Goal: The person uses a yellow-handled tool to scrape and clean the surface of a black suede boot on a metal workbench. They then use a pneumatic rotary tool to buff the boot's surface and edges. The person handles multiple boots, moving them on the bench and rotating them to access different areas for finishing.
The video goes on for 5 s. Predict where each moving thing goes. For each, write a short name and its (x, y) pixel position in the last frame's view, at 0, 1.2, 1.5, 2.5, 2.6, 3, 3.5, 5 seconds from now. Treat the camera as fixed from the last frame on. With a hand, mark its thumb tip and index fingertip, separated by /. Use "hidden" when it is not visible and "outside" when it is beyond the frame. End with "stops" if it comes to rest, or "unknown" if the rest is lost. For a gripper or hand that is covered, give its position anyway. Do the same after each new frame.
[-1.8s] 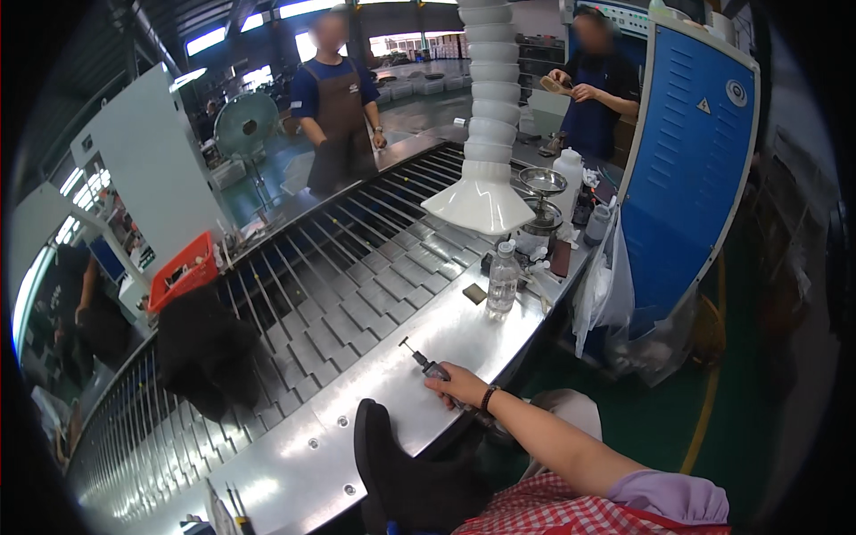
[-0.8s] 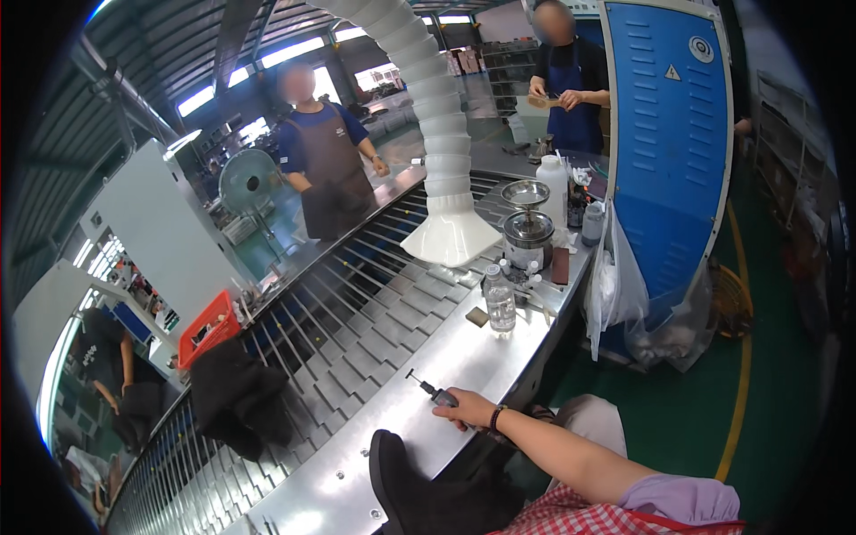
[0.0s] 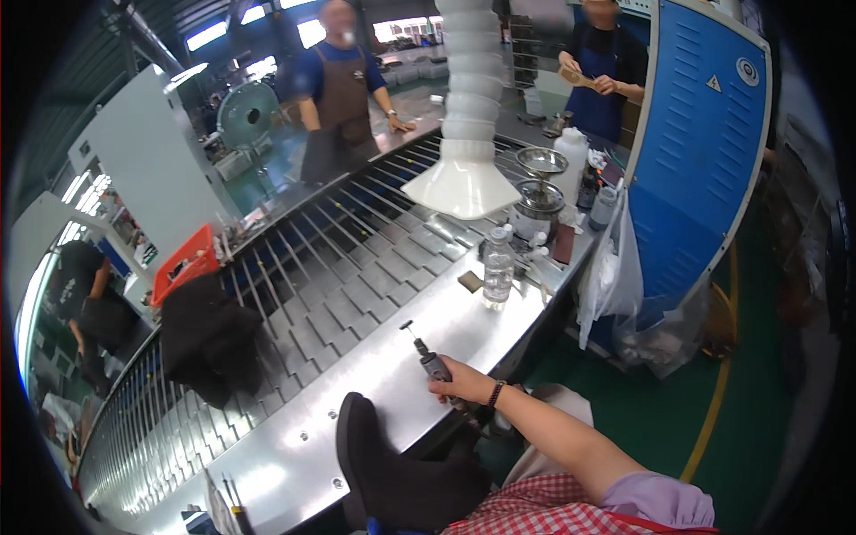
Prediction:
pneumatic rotary tool: (437, 370) (405, 423) (401, 431) (397, 440) (397, 430) (395, 425) (393, 431) (388, 459)
right hand: (423, 388)/(427, 376) (397, 451)/(406, 414) (398, 462)/(405, 421) (399, 467)/(402, 427) (397, 460)/(402, 420) (396, 458)/(398, 415) (392, 463)/(395, 419) (394, 487)/(390, 444)

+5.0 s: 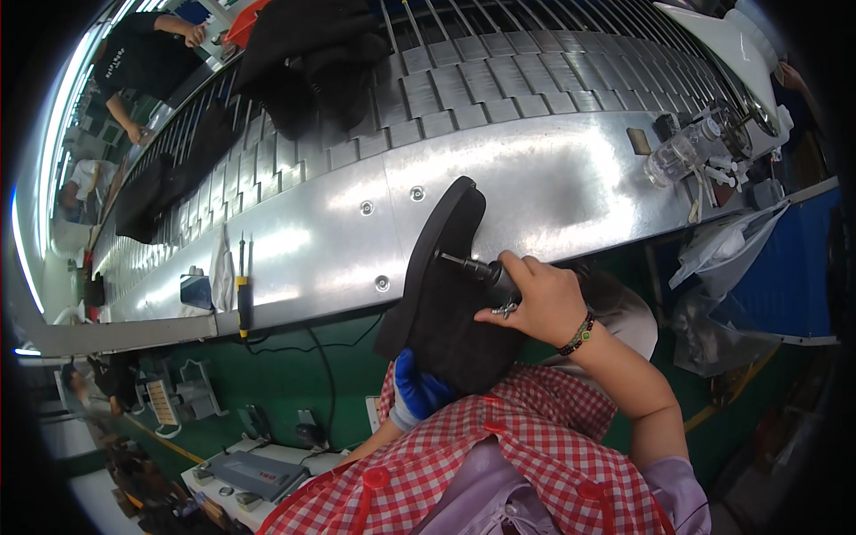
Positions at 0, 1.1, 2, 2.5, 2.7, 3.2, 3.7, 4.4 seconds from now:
black suede boot: (447, 308) (443, 312) (448, 311) (466, 263) (382, 240) (396, 246) (442, 245) (429, 256)
pneumatic rotary tool: (496, 278) (485, 309) (595, 192) (595, 192) (595, 192) (595, 192) (573, 175) (533, 338)
left hand: (406, 348)/(447, 320) (402, 347)/(449, 320) (396, 349)/(436, 324) (415, 308)/(414, 257) (416, 309)/(314, 202) (413, 277)/(311, 201) (391, 316)/(327, 243) (383, 340)/(346, 280)
right hand: (481, 316)/(507, 261) (479, 346)/(492, 290) (453, 220)/(464, 195) (454, 285)/(526, 74) (378, 293)/(323, 158) (394, 284)/(380, 170) (588, 203)/(601, 175) (503, 418)/(497, 317)

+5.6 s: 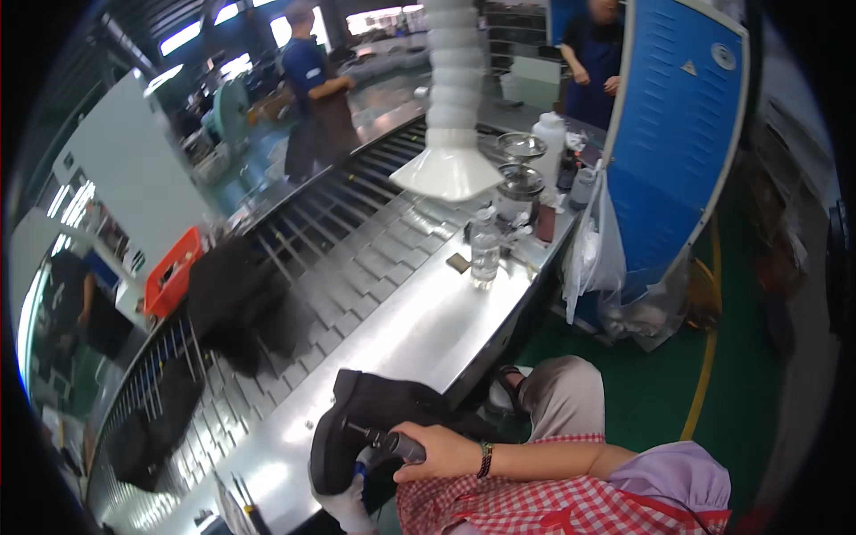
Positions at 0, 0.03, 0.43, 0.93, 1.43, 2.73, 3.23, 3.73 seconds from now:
black suede boot: (369, 414) (369, 413) (364, 417) (360, 420) (357, 418) (335, 409) (334, 411) (327, 410)
pneumatic rotary tool: (404, 447) (400, 449) (395, 445) (390, 445) (386, 451) (362, 433) (358, 448) (342, 453)
right hand: (393, 482)/(389, 441) (393, 481)/(389, 439) (389, 480)/(391, 433) (385, 476)/(391, 430) (384, 485)/(386, 434) (360, 471)/(365, 413) (357, 484)/(358, 426) (355, 487)/(350, 428)

